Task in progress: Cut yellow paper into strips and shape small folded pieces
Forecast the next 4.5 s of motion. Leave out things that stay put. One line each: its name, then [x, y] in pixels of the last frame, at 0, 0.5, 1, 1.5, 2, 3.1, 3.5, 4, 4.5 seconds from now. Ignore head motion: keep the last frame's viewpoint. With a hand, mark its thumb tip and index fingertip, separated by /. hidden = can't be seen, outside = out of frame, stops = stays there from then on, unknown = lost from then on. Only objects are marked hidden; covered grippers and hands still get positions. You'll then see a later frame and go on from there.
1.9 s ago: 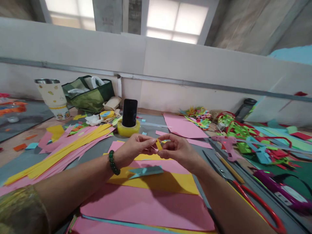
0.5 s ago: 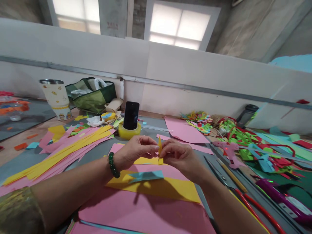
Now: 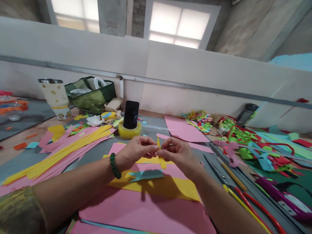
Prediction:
small folded yellow paper strip: [160, 152] [160, 156] [160, 158] [161, 164] [161, 163] [158, 142] stops
left hand: [163, 148]/[157, 150] [163, 147]/[158, 153] [164, 149]/[159, 154] [165, 156]/[162, 160] [164, 157]/[161, 159] [161, 149]/[159, 150] [162, 149]/[161, 151] [162, 152]/[163, 154] [163, 144]/[160, 151]
right hand: [158, 150]/[164, 148] [156, 152]/[162, 148] [155, 152]/[162, 148] [158, 149]/[165, 144] [160, 145]/[166, 141] [159, 145]/[163, 151] [158, 147]/[163, 152] stops

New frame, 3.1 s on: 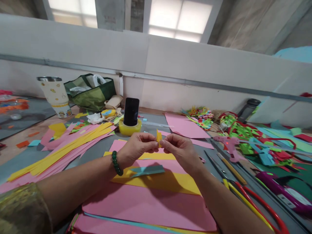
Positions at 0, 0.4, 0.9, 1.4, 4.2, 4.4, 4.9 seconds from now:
small folded yellow paper strip: [159, 138] [159, 139] [159, 140] [158, 139] [167, 153] [170, 155] [170, 156]
scissors with yellow and red handles: [230, 181] [230, 181] [230, 181] [230, 181] [266, 223] [235, 214] [229, 213]
left hand: [162, 145]/[160, 146] [163, 145]/[162, 147] [163, 148]/[163, 150] [164, 140]/[161, 147] [171, 155]/[164, 154] [174, 159]/[165, 155] [175, 162]/[169, 159]
right hand: [160, 141]/[164, 147] [159, 143]/[163, 147] [160, 143]/[163, 149] [159, 144]/[163, 150] [232, 214]/[226, 181] [214, 213]/[212, 182] [207, 214]/[206, 182]

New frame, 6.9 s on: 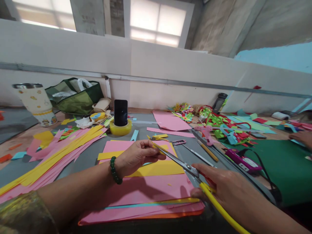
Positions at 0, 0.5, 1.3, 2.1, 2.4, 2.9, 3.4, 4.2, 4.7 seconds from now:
small folded yellow paper strip: [156, 146] [156, 147] [157, 149] [159, 151] [159, 151] [160, 153] [157, 147] [149, 139] [149, 137]
scissors with yellow and red handles: [201, 179] [201, 180] [197, 179] [197, 181] [197, 182] [196, 181] [209, 153] [200, 148] [200, 148]
left hand: [162, 151]/[157, 151] [163, 152]/[158, 152] [164, 153]/[162, 153] [164, 155]/[159, 153] [164, 154]/[158, 153] [164, 155]/[157, 153] [159, 146]/[153, 145] [150, 139]/[146, 138] [151, 133]/[147, 138]
right hand: [190, 186]/[190, 169] [192, 185]/[191, 167] [188, 185]/[187, 165] [186, 191]/[187, 166] [187, 191]/[186, 166] [186, 189]/[185, 167] [214, 151]/[211, 153] [150, 143]/[148, 139] [151, 141]/[150, 140]

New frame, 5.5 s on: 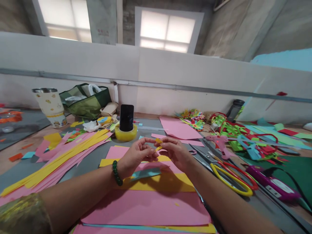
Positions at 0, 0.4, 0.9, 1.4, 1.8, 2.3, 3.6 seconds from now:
small folded yellow paper strip: [158, 144] [157, 146] [157, 147] [155, 151] [154, 151] [156, 151] [154, 154]
left hand: [159, 149]/[156, 144] [155, 140]/[158, 149] [159, 146]/[157, 154] [158, 146]/[158, 153] [158, 145]/[158, 153] [161, 147]/[158, 154] [159, 150]/[159, 153]
right hand: [160, 145]/[160, 143] [160, 144]/[161, 143] [161, 142]/[157, 142] [160, 143]/[156, 139] stops

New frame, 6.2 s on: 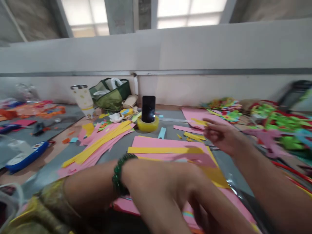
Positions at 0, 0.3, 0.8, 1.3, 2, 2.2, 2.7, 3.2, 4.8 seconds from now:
small folded yellow paper strip: [199, 122] [201, 159] [196, 125] [180, 140] [183, 157] stops
bunch of cut yellow paper pieces: [195, 136] [195, 136] [195, 136] [196, 137] [196, 137] [194, 136] [199, 130] hidden hidden
right hand: [206, 125]/[205, 120] [202, 155]/[187, 149] [204, 129]/[204, 123] [187, 137]/[188, 129] [191, 133]/[194, 136] [193, 136]/[193, 133] [195, 133]/[199, 133] [188, 140]/[193, 141] [176, 141]/[176, 138]

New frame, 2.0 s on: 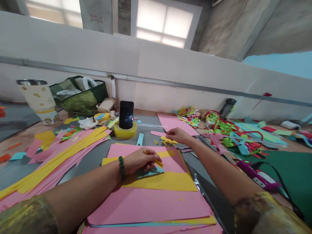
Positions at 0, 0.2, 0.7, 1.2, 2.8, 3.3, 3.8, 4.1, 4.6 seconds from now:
small folded yellow paper strip: [158, 162] [158, 163] [158, 164] [158, 164] [159, 164] [158, 163] [157, 152] [151, 141] [156, 142]
bunch of cut yellow paper pieces: [169, 140] [167, 139] [171, 134] hidden hidden [173, 138] [173, 138] hidden hidden
left hand: [163, 156]/[162, 163] [163, 158]/[162, 164] [164, 158]/[162, 164] [164, 159]/[162, 165] [163, 159]/[161, 164] [163, 158]/[161, 163] [160, 148]/[158, 151] [155, 138]/[152, 141] [151, 130]/[147, 137]
right hand: [165, 137]/[167, 139] [166, 139]/[167, 136] [168, 137]/[171, 137] [162, 144]/[166, 144] [152, 145]/[152, 142] unknown

